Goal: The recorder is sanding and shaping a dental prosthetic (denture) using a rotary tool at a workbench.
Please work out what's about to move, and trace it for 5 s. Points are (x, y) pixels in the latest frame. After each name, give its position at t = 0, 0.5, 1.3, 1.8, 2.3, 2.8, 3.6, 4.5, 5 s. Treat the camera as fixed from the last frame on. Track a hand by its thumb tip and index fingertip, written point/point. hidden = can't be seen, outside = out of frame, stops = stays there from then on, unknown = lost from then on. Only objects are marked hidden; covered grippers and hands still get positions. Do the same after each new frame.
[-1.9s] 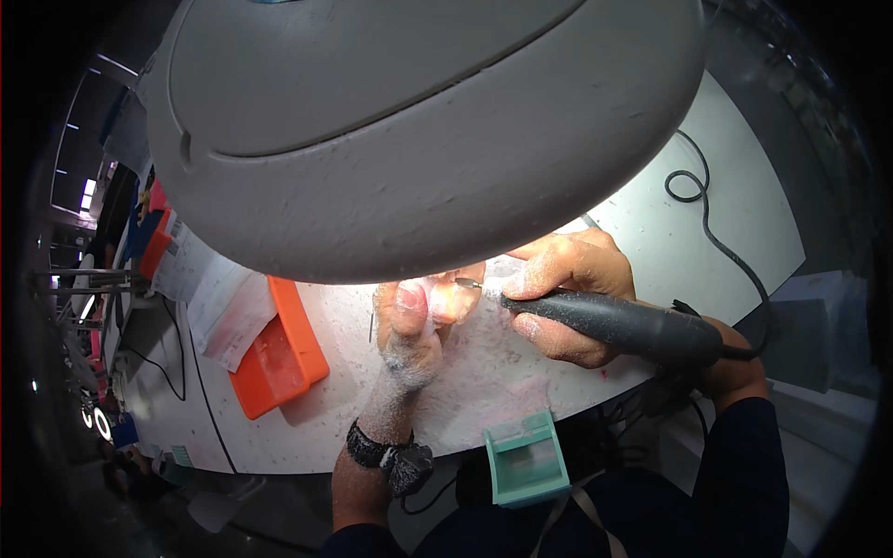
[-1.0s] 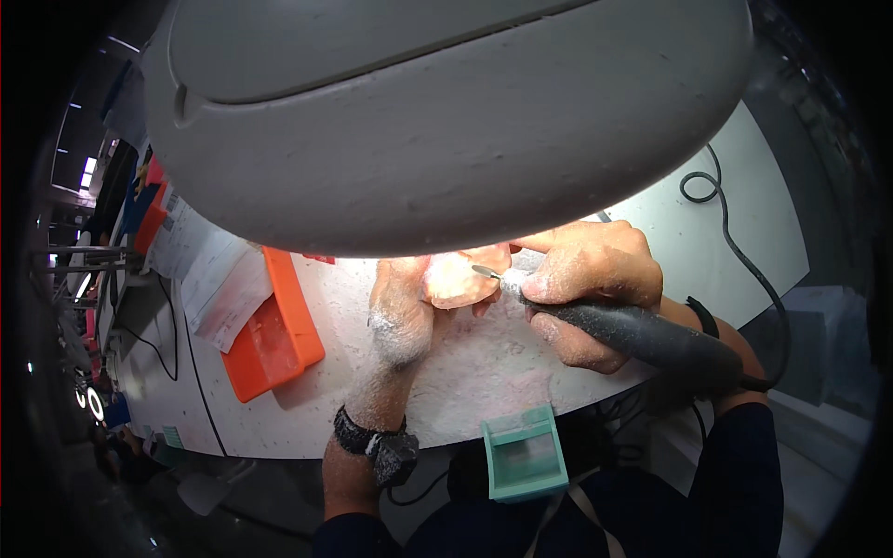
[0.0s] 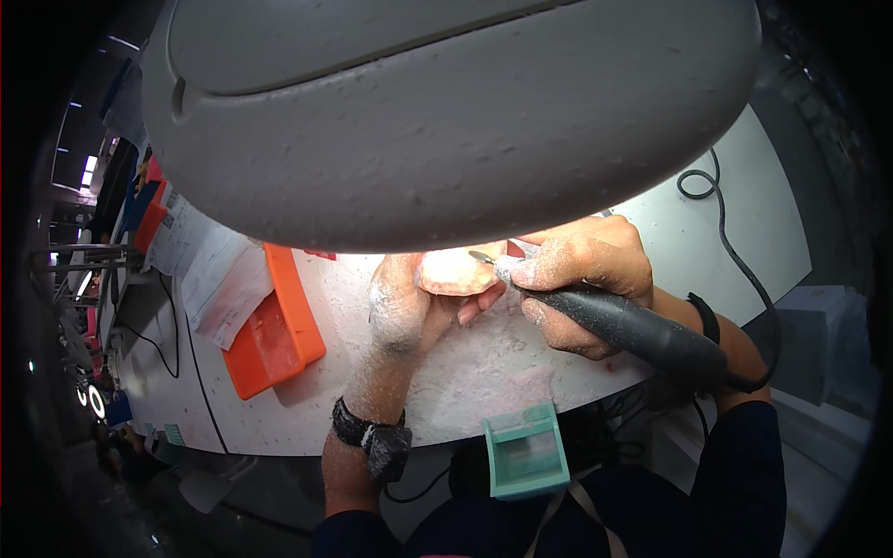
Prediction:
dark gray corded rotary tool: (622, 322) (601, 361) (605, 363) (620, 342) (627, 329) (605, 327) (619, 294) (616, 323) (591, 366)
left hand: (417, 219)/(473, 192) (409, 218)/(472, 211) (413, 237)/(464, 212) (418, 258)/(459, 226) (387, 241)/(453, 209) (425, 254)/(454, 210) (410, 224)/(468, 219) (395, 245)/(434, 216) (378, 237)/(457, 215)
right hand: (531, 311)/(524, 281) (527, 313)/(524, 293) (528, 312)/(537, 300) (534, 316)/(543, 292) (553, 320)/(548, 280) (535, 312)/(524, 278) (543, 296)/(529, 270) (543, 328)/(538, 305) (503, 339)/(499, 312)

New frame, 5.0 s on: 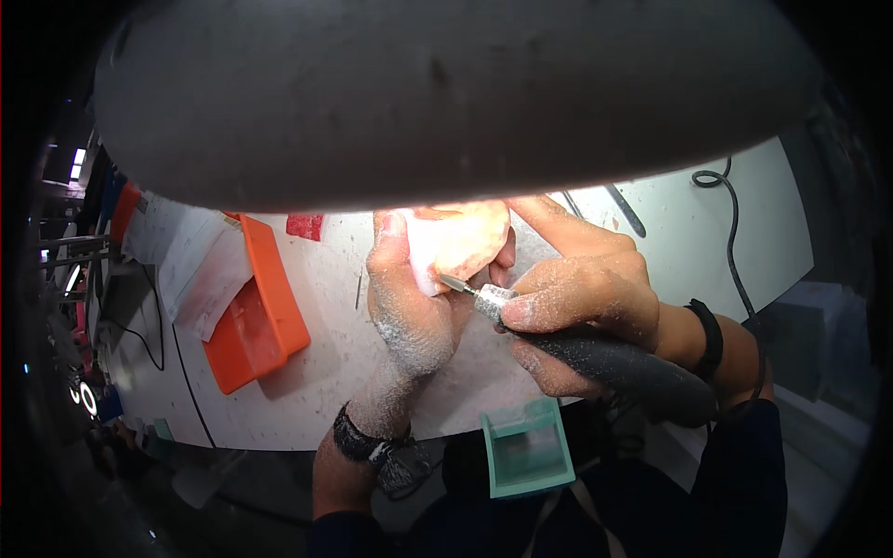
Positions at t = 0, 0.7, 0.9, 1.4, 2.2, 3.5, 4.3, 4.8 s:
dark gray corded rotary tool: (614, 363) (595, 371) (582, 381) (605, 376) (617, 373) (607, 374) (665, 335) (656, 309)
yellow dental cast on white base: (455, 243) (457, 264) (459, 262) (461, 261) (457, 270) (459, 269) (450, 280) (467, 285)
clear U-shaped dental splint: (472, 244) (467, 258) (470, 258) (471, 258) (463, 273) (465, 269) (455, 290) (479, 298)
left hand: (366, 213)/(458, 188) (397, 221)/(463, 177) (400, 219)/(457, 178) (394, 219)/(453, 178) (376, 219)/(459, 196) (375, 209)/(474, 192) (381, 207)/(483, 183) (394, 222)/(464, 202)
right hand: (511, 330)/(511, 300) (507, 340)/(506, 314) (509, 349)/(509, 325) (506, 347)/(517, 327) (539, 325)/(567, 310) (522, 343)/(540, 327) (573, 332)/(580, 292) (568, 314)/(576, 272)

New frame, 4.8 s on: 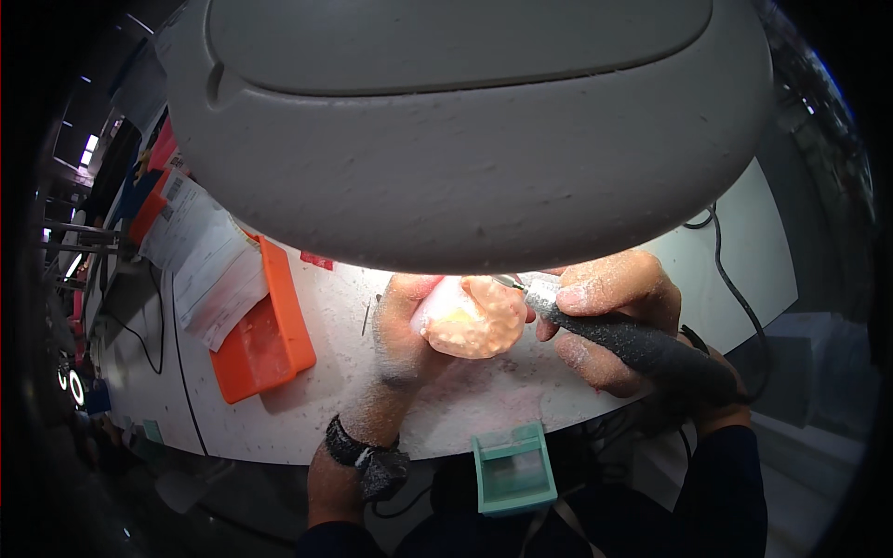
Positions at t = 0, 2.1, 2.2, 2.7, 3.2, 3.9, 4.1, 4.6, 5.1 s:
dark gray corded rotary tool: (632, 342) hidden hidden hidden hidden (677, 183) stops
yellow dental cast on white base: (470, 318) (471, 302) (468, 299) (468, 292) (461, 283) (511, 304) (517, 304) (500, 275) (495, 275)
clear U-shaped dental splint: (480, 331) (495, 295) (497, 291) (492, 281) (486, 271) hidden hidden hidden hidden
left hand: (410, 259)/(471, 244) (523, 334)/(486, 231) (498, 299)/(492, 241) (504, 300)/(488, 228) (487, 285)/(462, 227) (525, 300)/(515, 257) (530, 292)/(519, 254) (529, 313)/(490, 232) (507, 289)/(497, 234)
right hand: (558, 346)/(565, 311) (510, 305)/(514, 277) (513, 306)/(518, 283) (516, 291)/(520, 275) (515, 280)/(501, 253) (518, 254)/(525, 288) (519, 250)/(527, 281) (516, 261)/(514, 254) (511, 268)/(514, 255)

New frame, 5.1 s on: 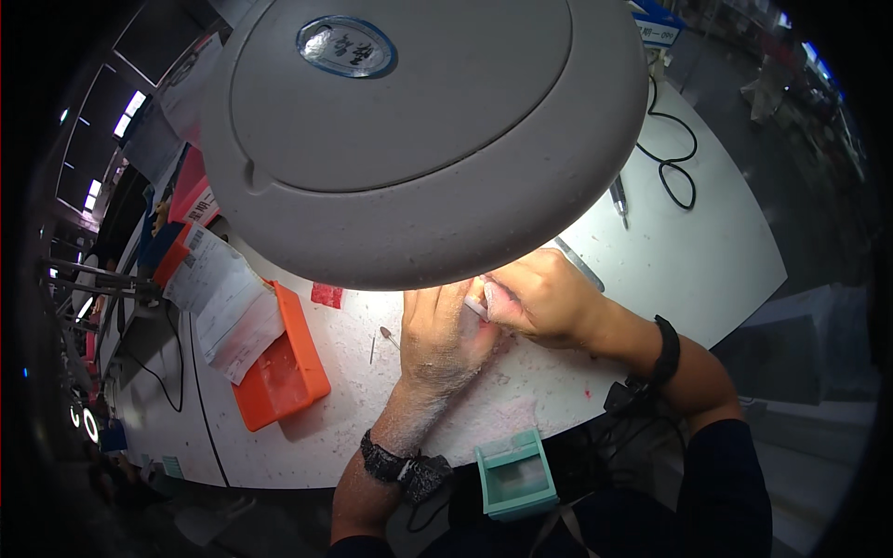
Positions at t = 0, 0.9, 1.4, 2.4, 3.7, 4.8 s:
dark gray corded rotary tool: (618, 191) (618, 191) (618, 191) (618, 191) (603, 153) (576, 266)
yellow dental cast on white base: (477, 300) (447, 292) (450, 276) stops
clear U-shaped dental splint: hidden hidden (453, 258) (500, 271) (525, 296) (461, 290)
left hand: (491, 312)/(474, 264) (412, 275)/(442, 239) (403, 265)/(440, 234) (397, 256)/(440, 230) (504, 317)/(513, 293) (417, 269)/(462, 281)
right hand: (490, 292)/(491, 281) (493, 269)/(486, 236) (489, 276)/(491, 266) (510, 224)/(496, 216) (593, 164)/(618, 177) (508, 262)/(506, 216)

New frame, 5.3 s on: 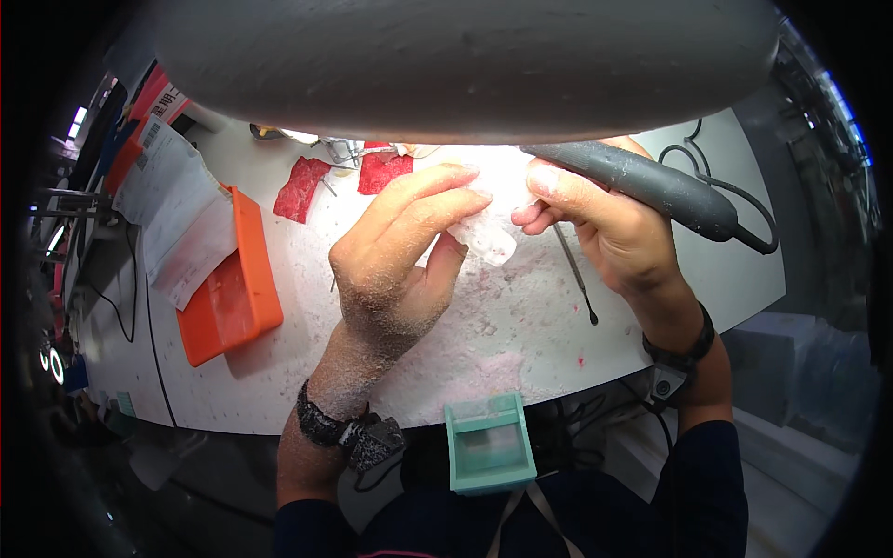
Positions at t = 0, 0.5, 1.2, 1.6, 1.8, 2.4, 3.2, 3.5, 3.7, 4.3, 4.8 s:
dark gray corded rotary tool: (635, 176) (657, 260) (613, 300) (607, 331) (626, 330) (656, 337) (705, 274) (654, 325) (662, 303) (666, 280) (689, 254)
clear U-shaped dental splint: (488, 230) (452, 199) (443, 200) (453, 228) (463, 244) (468, 256) (444, 229) (436, 228) (450, 230) (466, 235) (471, 239)
left hand: (453, 219)/(474, 183) (463, 219)/(454, 204) (456, 221)/(450, 201) (440, 229)/(431, 206) (419, 237)/(433, 220) (423, 249)/(441, 239) (446, 235)/(430, 217) (449, 232)/(434, 211) (472, 237)/(452, 218) (489, 243)/(471, 225) (499, 255)/(477, 231)
right hand: (541, 175)/(529, 140) (581, 227)/(596, 181) (523, 243)/(546, 220) (522, 266)/(541, 255) (526, 282)/(548, 271) (547, 301)/(572, 280) (582, 249)/(597, 207) (540, 286)/(551, 250) (545, 267)/(568, 222) (527, 254)/(545, 208) (563, 231)/(570, 188)

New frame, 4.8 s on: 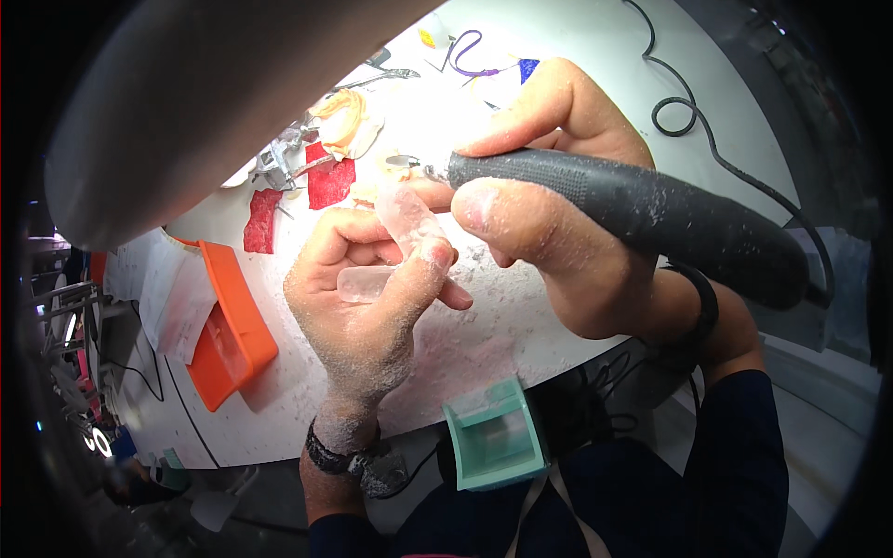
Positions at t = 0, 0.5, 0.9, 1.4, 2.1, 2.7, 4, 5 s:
dark gray corded rotary tool: (628, 205) (624, 211) (619, 255) (603, 298) (599, 347) (595, 343) (588, 297) (574, 382)
clear U-shaped dental splint: (398, 240) (406, 252) (400, 255) (386, 257) (376, 255) (385, 263) (402, 276) (399, 283)
left hand: (432, 249)/(403, 228) (438, 262)/(410, 243) (432, 242)/(406, 233) (420, 236)/(394, 227) (394, 236)/(367, 216) (391, 236)/(362, 232) (411, 261)/(347, 265) (402, 295)/(376, 310)
right hand: (474, 210)/(473, 154) (498, 223)/(487, 156) (480, 252)/(483, 183) (456, 289)/(475, 245) (481, 290)/(471, 260) (476, 315)/(471, 290) (479, 288)/(481, 244) (478, 340)/(476, 320)

